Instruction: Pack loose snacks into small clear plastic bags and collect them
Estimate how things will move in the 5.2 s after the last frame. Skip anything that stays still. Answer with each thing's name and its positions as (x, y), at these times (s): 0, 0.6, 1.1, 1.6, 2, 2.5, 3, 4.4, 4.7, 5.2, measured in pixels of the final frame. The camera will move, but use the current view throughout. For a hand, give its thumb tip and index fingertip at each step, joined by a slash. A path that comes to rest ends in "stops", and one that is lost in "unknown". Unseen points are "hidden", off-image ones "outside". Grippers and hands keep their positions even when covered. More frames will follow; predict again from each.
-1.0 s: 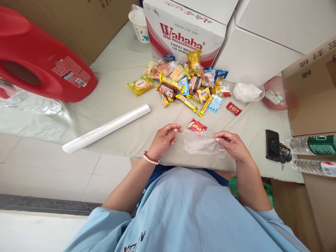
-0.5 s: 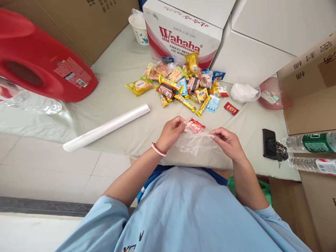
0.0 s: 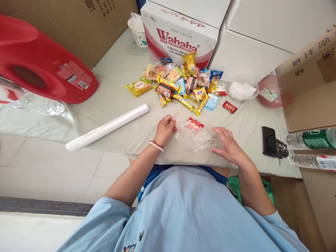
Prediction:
clear plastic film sheet: (195, 139) (187, 140) (193, 138) (189, 138) (185, 137) (192, 140) (196, 137) (187, 139) stops
yellow snack packet with black stripe: (200, 94) (200, 94) (200, 94) (200, 94) (200, 94) (200, 94) (200, 94) (207, 89) (198, 74) (201, 81)
brown snack packet: (191, 84) (191, 84) (191, 84) (191, 84) (191, 84) (191, 84) (191, 84) (191, 84) (191, 84) (198, 87)
left hand: (176, 119)/(174, 122) (183, 136)/(179, 135) (167, 132)/(162, 134) (161, 149)/(155, 150) (163, 150)/(158, 150) (180, 136)/(183, 132) (172, 125)/(171, 124) (175, 140)/(176, 129) stops
right hand: (209, 147)/(210, 129) (192, 138)/(190, 139) (221, 131)/(222, 133) (221, 132)/(222, 130) (192, 134)/(191, 124) (202, 131)/(200, 122) (218, 151)/(213, 152) (201, 92)/(206, 87) (192, 73)/(200, 76) (196, 89)/(203, 79)

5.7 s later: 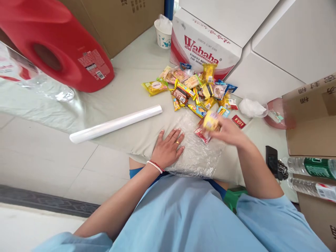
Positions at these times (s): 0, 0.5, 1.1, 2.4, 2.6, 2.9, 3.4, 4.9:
clear plastic film sheet: (194, 148) (195, 150) (196, 148) (195, 146) (199, 140) (195, 139) (193, 138) (196, 141)
yellow snack packet with black stripe: (210, 116) (202, 144) (193, 145) (196, 148) (196, 148) (196, 148) (195, 148) (199, 149)
brown snack packet: (203, 121) (191, 148) (190, 149) (194, 152) (194, 152) (194, 152) (193, 152) hidden
left hand: (183, 147)/(185, 136) (183, 147)/(185, 135) (183, 147)/(185, 135) (166, 156)/(170, 156) (175, 144)/(173, 144) (173, 135)/(170, 136) (168, 136)/(169, 130) (191, 151)/(197, 149)

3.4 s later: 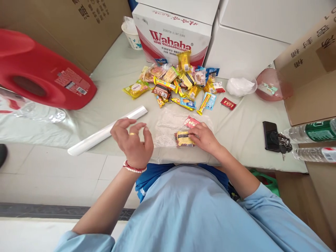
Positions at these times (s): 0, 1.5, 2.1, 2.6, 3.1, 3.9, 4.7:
clear plastic film sheet: (181, 129) (184, 131) (185, 132) (187, 132) (180, 129) (184, 136) (196, 141)
yellow snack packet with black stripe: (184, 138) (187, 138) (189, 139) (190, 140) (188, 142) (184, 133) (189, 130)
left hand: (150, 131)/(150, 125) (181, 142)/(187, 139) (184, 141)/(190, 139) (187, 141)/(193, 138) (185, 140)/(187, 144) (178, 131)/(177, 115) (192, 143)/(197, 135)
right hand: (190, 135)/(186, 134) (196, 145)/(195, 147) (207, 138)/(207, 139) (195, 119)/(197, 118) (189, 140)/(188, 144) (183, 146)/(178, 147) (201, 133)/(198, 130)

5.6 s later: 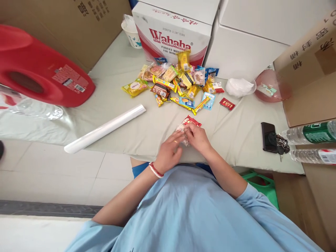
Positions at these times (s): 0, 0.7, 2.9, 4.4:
clear plastic film sheet: (184, 134) (194, 133) hidden (269, 81)
yellow snack packet with black stripe: (184, 133) (197, 131) hidden (271, 80)
left hand: (179, 145)/(186, 136) (196, 152)/(201, 150) (166, 142)/(170, 139) (190, 136)/(186, 140)
right hand: (186, 129)/(184, 130) (197, 135)/(197, 129) unknown

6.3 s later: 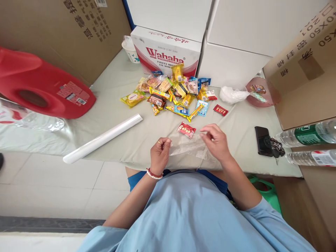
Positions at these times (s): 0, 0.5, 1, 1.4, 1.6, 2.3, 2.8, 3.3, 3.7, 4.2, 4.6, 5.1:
clear plastic film sheet: (186, 146) (187, 156) (187, 154) (189, 158) (191, 155) (189, 145) (184, 143) (187, 152) (187, 154) (188, 148) (183, 151) (184, 152)
translucent yellow cake packet: (186, 101) (186, 101) (186, 101) (186, 101) (186, 101) (186, 101) (186, 101) (186, 101) (186, 101) (186, 101) (186, 104) (207, 114)
left hand: (171, 139)/(171, 143) (173, 143)/(172, 144) (179, 143)/(181, 141) (180, 144)/(180, 148) (178, 143)/(174, 139) (167, 133)/(166, 138) (157, 129)/(155, 130) (156, 156)/(158, 162) (164, 144)/(168, 142) (165, 149)/(169, 138) (168, 154)/(168, 139) (168, 164)/(168, 140)
right hand: (202, 134)/(200, 130) (182, 136)/(180, 137) (183, 136)/(184, 137) (184, 142)/(183, 137) (186, 140)/(188, 142) (211, 136)/(211, 138) (210, 131)/(213, 134) (212, 130)/(213, 130) (193, 160)/(186, 153) (215, 132)/(212, 131) (182, 100)/(191, 95) (208, 124)/(210, 111)

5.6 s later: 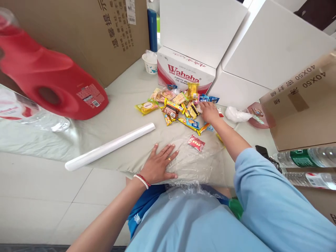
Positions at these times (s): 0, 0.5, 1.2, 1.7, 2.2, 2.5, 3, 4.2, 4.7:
pale pink snack packet: (202, 107) (201, 142) (194, 161) (198, 154) (214, 143) (200, 161) (199, 163) (193, 158) (193, 158)
yellow snack packet with black stripe: (193, 111) (193, 111) (193, 111) (193, 111) (193, 111) (193, 111) (193, 111) (191, 109) (205, 141)
left hand: (177, 176)/(179, 152) (177, 178)/(178, 152) (177, 178)/(179, 152) (177, 178)/(178, 152) (178, 173)/(178, 150) (173, 172)/(175, 147) (185, 165)/(187, 152) (178, 159)/(179, 147) (178, 159)/(179, 147)
right hand: (204, 112)/(201, 104) (205, 146)/(199, 138) (198, 168)/(194, 154) (204, 159)/(199, 153) (220, 143)/(217, 147) (203, 150)/(202, 151) (201, 169)/(196, 158) (190, 114)/(193, 105) (202, 146)/(200, 132)

